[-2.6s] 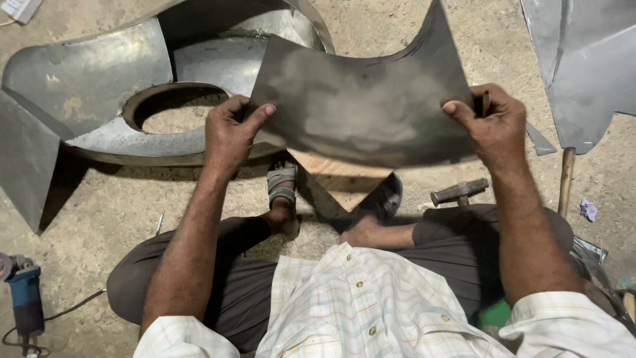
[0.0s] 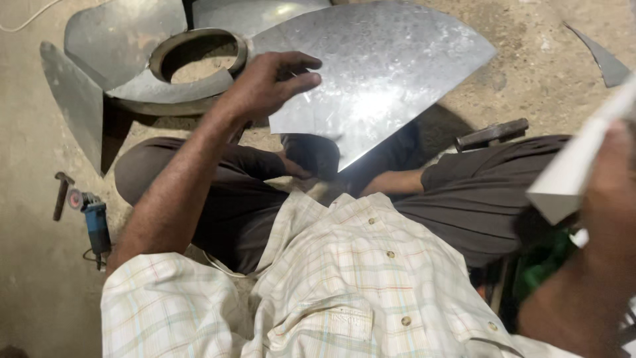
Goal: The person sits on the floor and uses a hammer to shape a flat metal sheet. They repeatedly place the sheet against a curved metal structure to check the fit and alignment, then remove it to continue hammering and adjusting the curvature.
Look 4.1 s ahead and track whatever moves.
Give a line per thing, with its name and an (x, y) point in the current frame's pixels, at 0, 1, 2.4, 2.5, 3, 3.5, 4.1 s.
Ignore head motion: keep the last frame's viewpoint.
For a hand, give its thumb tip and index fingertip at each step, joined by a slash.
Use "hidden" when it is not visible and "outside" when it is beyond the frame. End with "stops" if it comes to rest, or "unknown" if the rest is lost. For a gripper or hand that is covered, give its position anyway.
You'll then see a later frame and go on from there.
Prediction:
curved-cut metal sheet: (376, 72) (329, 135) (329, 135) (329, 135) (329, 135) hidden hidden
white paper template: (586, 154) (368, 78) (407, 100) (405, 102) (401, 122) stops
left hand: (313, 83)/(311, 69) (265, 68)/(259, 57) unknown
right hand: (599, 132)/(616, 99) (444, 118)/(496, 72) (407, 187)/(377, 163) (399, 189)/(375, 169) (395, 188)/(378, 168) (361, 115)/(354, 72) (359, 135)/(362, 99)

